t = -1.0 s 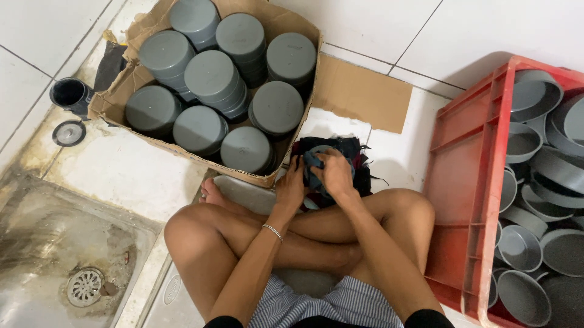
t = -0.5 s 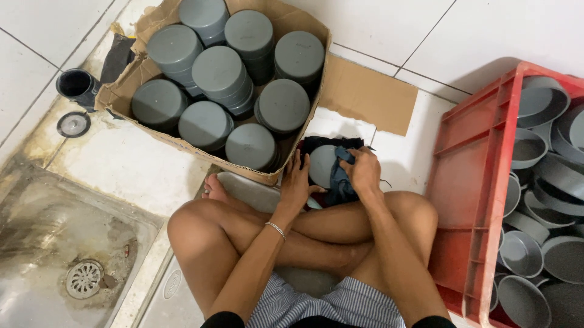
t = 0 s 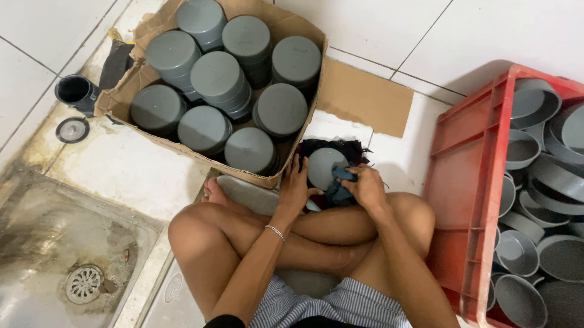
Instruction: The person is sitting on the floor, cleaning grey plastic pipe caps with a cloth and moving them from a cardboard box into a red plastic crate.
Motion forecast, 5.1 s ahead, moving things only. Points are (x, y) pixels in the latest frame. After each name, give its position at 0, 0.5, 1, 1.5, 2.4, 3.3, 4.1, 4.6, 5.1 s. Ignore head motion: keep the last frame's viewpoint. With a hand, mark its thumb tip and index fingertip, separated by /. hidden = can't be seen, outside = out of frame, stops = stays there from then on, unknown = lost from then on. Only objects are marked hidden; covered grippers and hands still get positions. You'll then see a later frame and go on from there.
grey plastic pipe cap: (326, 168) (326, 165) (329, 167) (325, 161) (331, 172) (192, 107) (123, 90) (130, 90) (131, 92)
dark blue cloth: (340, 185) (317, 179) (351, 181) hidden hidden (354, 161) (354, 161) (354, 161) hidden
left hand: (322, 192)/(305, 159) (311, 188)/(304, 159) (332, 195)/(310, 160) (313, 187)/(312, 149) (316, 205)/(324, 156) (209, 152)/(198, 91) (144, 129)/(138, 85) (157, 127)/(152, 88) (231, 123)/(223, 128)
right hand: (342, 184)/(343, 174) (317, 180)/(315, 169) (356, 163)/(366, 154) (336, 174)/(334, 156) (332, 201)/(343, 155) (217, 143)/(215, 81) (146, 122)/(139, 71) (157, 121)/(154, 75) (238, 125)/(239, 129)

